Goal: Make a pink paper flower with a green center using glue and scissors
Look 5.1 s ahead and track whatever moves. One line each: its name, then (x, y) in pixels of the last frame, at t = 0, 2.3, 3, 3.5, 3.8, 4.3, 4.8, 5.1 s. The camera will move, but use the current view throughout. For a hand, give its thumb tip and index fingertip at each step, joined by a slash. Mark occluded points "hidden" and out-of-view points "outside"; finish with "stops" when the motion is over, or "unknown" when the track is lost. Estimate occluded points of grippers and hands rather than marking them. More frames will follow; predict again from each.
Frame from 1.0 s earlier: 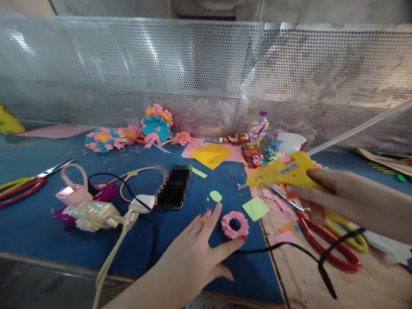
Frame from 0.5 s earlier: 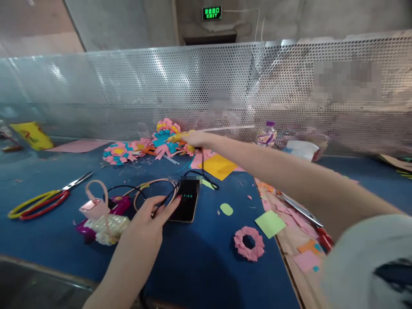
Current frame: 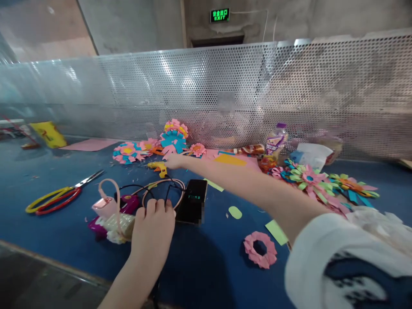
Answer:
green paper circle: (235, 212) (241, 212) (262, 198) (271, 234) (267, 243) (262, 238) (264, 238) (266, 237)
black smartphone: (193, 201) (193, 201) (197, 190) (189, 206) (187, 214) (186, 227) stops
right hand: (157, 163)/(157, 166) (243, 225)/(231, 210) (262, 199)/(261, 202) (275, 227)/(272, 231) (271, 237)/(274, 232) (268, 232)/(272, 222) (274, 243)/(267, 225) (276, 241)/(271, 233)

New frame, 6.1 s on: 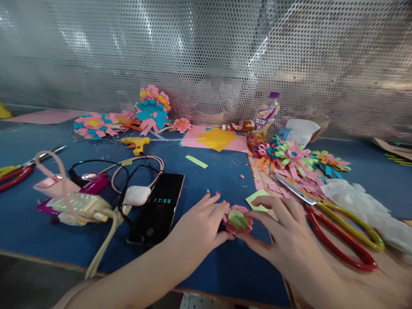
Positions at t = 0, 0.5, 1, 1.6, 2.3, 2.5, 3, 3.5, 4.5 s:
pink paper flower: (238, 221) (238, 221) (237, 221) (245, 227) (246, 222) (246, 223) (243, 225) (252, 202) (256, 194)
green paper circle: (238, 220) (236, 219) (235, 220) (247, 226) (248, 220) (247, 220) (244, 220) (256, 200) (260, 193)
left hand: (232, 235)/(232, 209) (232, 233)/(235, 212) (232, 233)/(234, 209) (231, 210)/(228, 212) (240, 233)/(243, 223) (241, 230)/(243, 223) (237, 227)/(241, 220) (246, 197)/(246, 202) (261, 199)/(255, 188)
right hand: (245, 224)/(244, 214) (258, 233)/(243, 226) (260, 236)/(244, 219) (254, 216)/(244, 202) (265, 230)/(258, 221) (266, 229)/(257, 226) (274, 230)/(254, 228) (278, 198)/(265, 195) (276, 195)/(268, 190)

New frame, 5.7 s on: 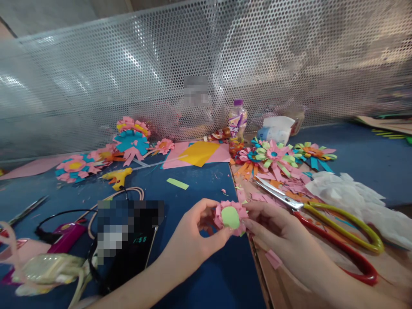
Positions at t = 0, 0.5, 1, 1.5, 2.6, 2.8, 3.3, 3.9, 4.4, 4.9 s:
pink paper flower: (230, 217) (233, 217) (232, 235) (229, 218) (230, 219) (230, 220) (231, 220) (235, 223) (235, 226) (237, 234)
green paper circle: (230, 217) (233, 214) (230, 228) (228, 216) (229, 217) (230, 217) (230, 218) (234, 220) (235, 224) (236, 231)
left hand: (233, 228)/(228, 213) (218, 227)/(225, 197) (221, 234)/(224, 225) (226, 222)/(227, 217) (229, 223)/(222, 212) (229, 224)/(217, 205) (228, 223)/(217, 203) (232, 232)/(215, 201) (231, 239)/(217, 201) (235, 246)/(224, 203)
right hand: (244, 220)/(238, 212) (245, 213)/(240, 208) (244, 223)/(238, 211) (246, 223)/(237, 206) (240, 220)/(246, 230) (240, 221)/(246, 230) (241, 219)/(246, 229) (241, 225)/(242, 227) (247, 221)/(243, 219) (244, 225)/(244, 226)

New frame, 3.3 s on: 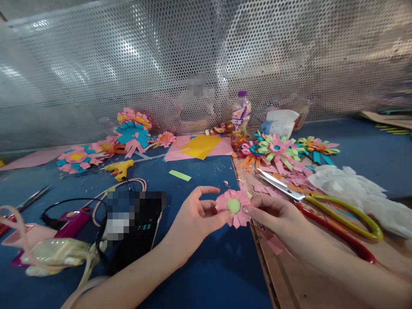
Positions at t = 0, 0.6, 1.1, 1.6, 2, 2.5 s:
pink paper flower: (234, 208) (238, 211) (239, 213) (240, 220) (242, 224) (242, 228)
green paper circle: (233, 206) (237, 208) (238, 212) (240, 218) (242, 221) (242, 226)
left hand: (232, 210)/(220, 193) (236, 218)/(219, 190) (235, 224)/(221, 190) (239, 231)/(228, 191) (242, 234)/(229, 193) (241, 236)/(231, 195)
right hand: (244, 207)/(249, 217) (244, 213)/(245, 215) (250, 209)/(246, 207) (248, 212)/(247, 213) (248, 212)/(250, 219) (252, 221)/(249, 216)

